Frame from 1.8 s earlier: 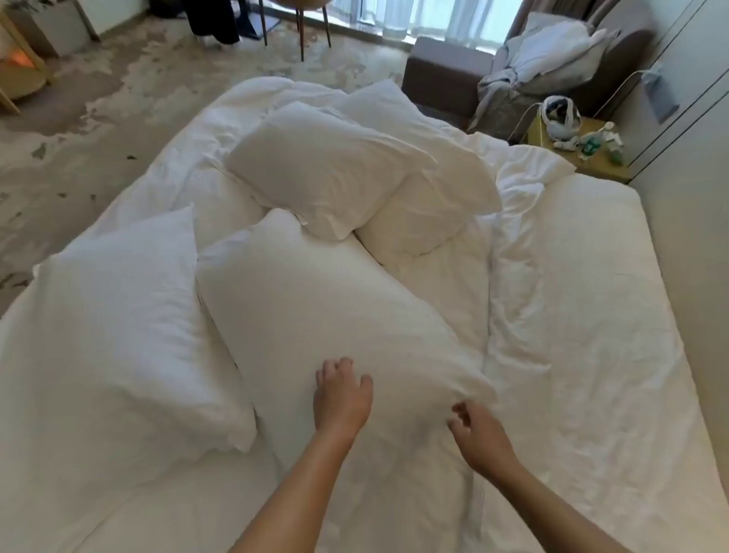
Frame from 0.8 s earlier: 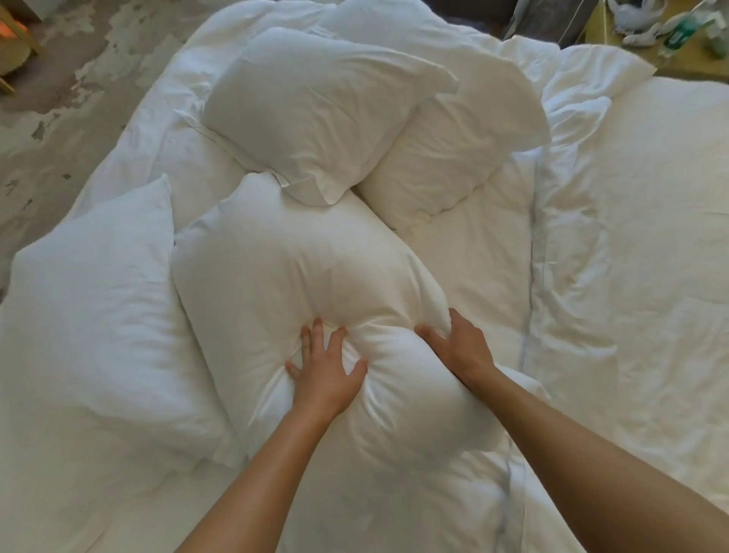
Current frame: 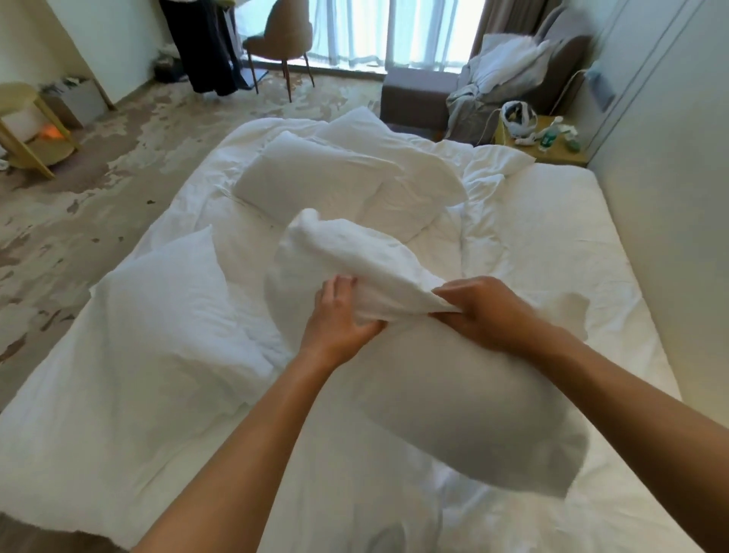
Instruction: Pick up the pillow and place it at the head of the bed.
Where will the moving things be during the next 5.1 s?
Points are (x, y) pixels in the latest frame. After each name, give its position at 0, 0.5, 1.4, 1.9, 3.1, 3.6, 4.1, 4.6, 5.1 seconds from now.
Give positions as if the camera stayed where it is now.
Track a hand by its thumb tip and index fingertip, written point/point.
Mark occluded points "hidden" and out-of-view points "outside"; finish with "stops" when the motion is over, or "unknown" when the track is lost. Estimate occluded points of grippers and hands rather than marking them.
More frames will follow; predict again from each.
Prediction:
large white pillow: (433, 353) (491, 414) (477, 395) (481, 392) (472, 387) (469, 380) (505, 397) (721, 436) outside
left hand: (386, 319)/(353, 278) (478, 419)/(476, 372) (434, 362)/(427, 351) (432, 317)/(427, 319) (404, 317)/(393, 331) (393, 324)/(400, 327) (419, 286)/(416, 301) (591, 244)/(580, 260) outside
right hand: (434, 309)/(441, 316) (571, 446)/(588, 442) (508, 381)/(527, 378) (517, 373)/(544, 388) (564, 377)/(578, 385) (542, 390)/(550, 398) (608, 374)/(607, 383) outside outside

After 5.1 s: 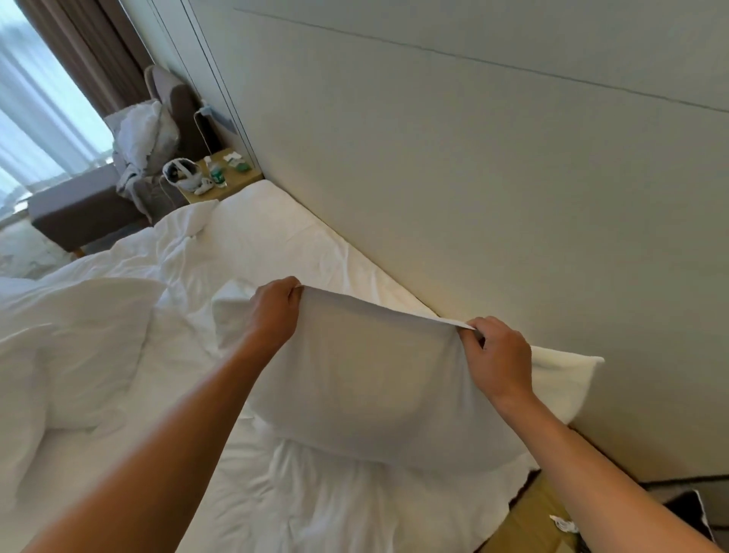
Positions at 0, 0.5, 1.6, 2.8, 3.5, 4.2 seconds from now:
large white pillow: (387, 379) (412, 341) (337, 354) (323, 301) (391, 274) (431, 284)
left hand: (292, 287)/(296, 302) (303, 290)/(308, 294) (299, 271)/(294, 288) (310, 221)/(307, 234) (380, 205)/(378, 191) (432, 307)/(424, 284)
right hand: (467, 325)/(464, 335) (447, 309)/(446, 316) (447, 304)/(444, 324) (421, 283)/(423, 306) (475, 254)/(469, 266) (505, 317)/(526, 316)

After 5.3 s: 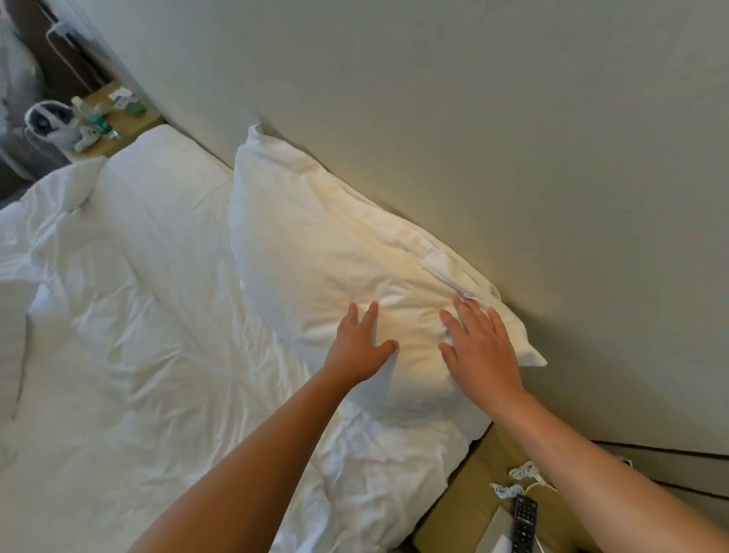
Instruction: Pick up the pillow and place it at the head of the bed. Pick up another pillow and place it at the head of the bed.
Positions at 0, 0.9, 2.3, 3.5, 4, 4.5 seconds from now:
large white pillow: (364, 285) (371, 245) stops
left hand: (397, 341)/(372, 300) outside outside outside outside outside
right hand: (445, 342)/(447, 313) outside outside outside outside outside

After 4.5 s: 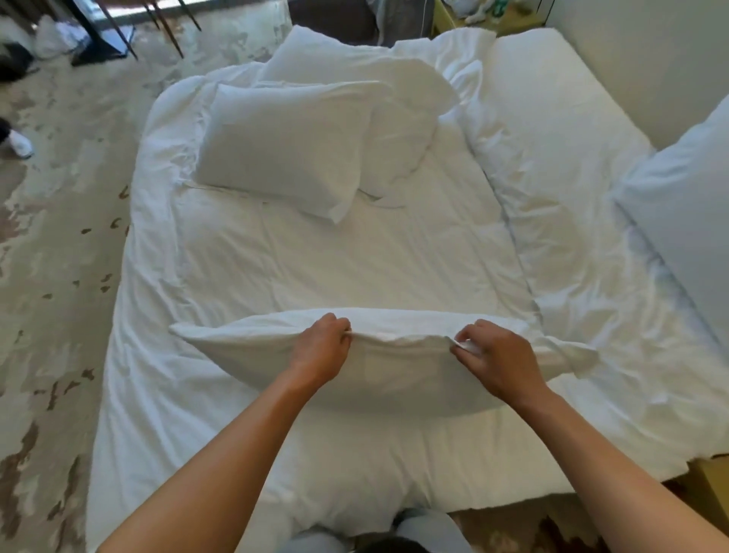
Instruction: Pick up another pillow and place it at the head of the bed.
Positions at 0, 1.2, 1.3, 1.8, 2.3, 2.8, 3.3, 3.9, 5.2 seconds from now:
white pillow: (387, 359) (370, 340) (363, 340) (360, 362) (516, 438) outside outside (728, 322) outside
left hand: (347, 332)/(345, 337) (316, 299)/(315, 300) (314, 298)/(312, 309) (307, 317)/(301, 335) (467, 351)/(458, 378) outside outside (681, 248)/(670, 252) (718, 178)/(715, 193)
right hand: (452, 349)/(461, 346) (452, 313)/(458, 302) (452, 315)/(455, 318) (460, 336)/(459, 343) (702, 422)/(682, 419) outside outside outside outside

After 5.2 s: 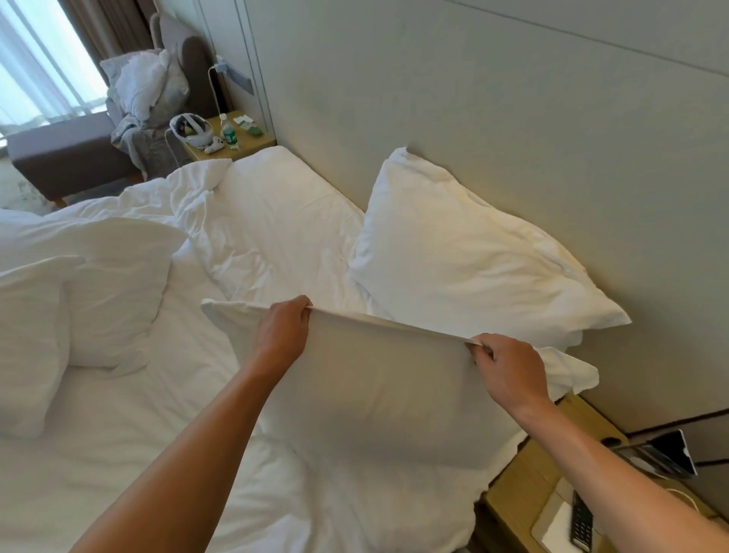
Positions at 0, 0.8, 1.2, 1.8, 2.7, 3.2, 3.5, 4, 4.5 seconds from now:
white pillow: (387, 385) (438, 351) (432, 341) (407, 331) (389, 316) (384, 315) (380, 317) (383, 298) (399, 311)
left hand: (300, 307)/(309, 316) (368, 259)/(374, 269) (379, 261)/(378, 252) (378, 317)/(366, 299) (379, 321)/(358, 305) (387, 334)/(370, 310) (382, 345)/(361, 323) (389, 322)/(362, 299) (403, 335)/(385, 315)
right hand: (473, 341)/(475, 363) (496, 349)/(495, 366) (478, 325)/(476, 341) (396, 309)/(411, 285) (388, 281)/(400, 275) (409, 308)/(414, 311) (402, 308)/(407, 315) (415, 282)/(420, 293) (414, 309)/(426, 293)

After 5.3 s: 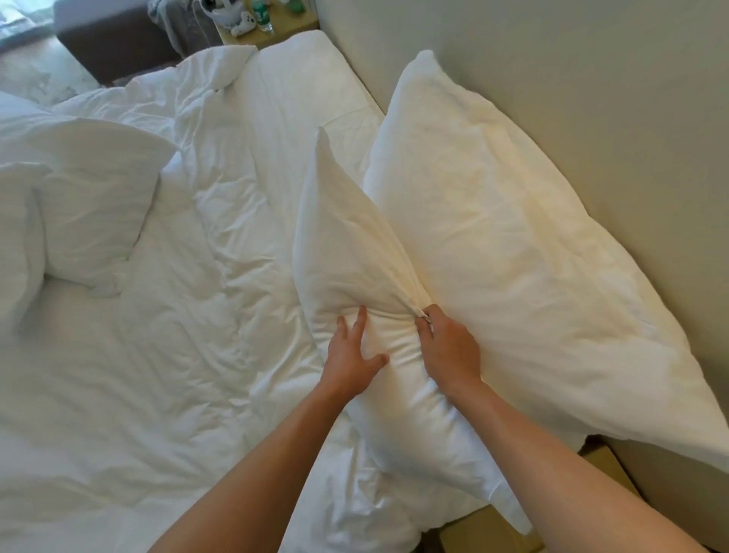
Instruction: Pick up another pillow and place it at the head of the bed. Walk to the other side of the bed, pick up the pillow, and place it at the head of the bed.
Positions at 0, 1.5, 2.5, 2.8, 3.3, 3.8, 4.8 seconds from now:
left hand: (388, 354)/(359, 305) outside unknown
right hand: (423, 318)/(425, 324) outside outside outside outside outside outside

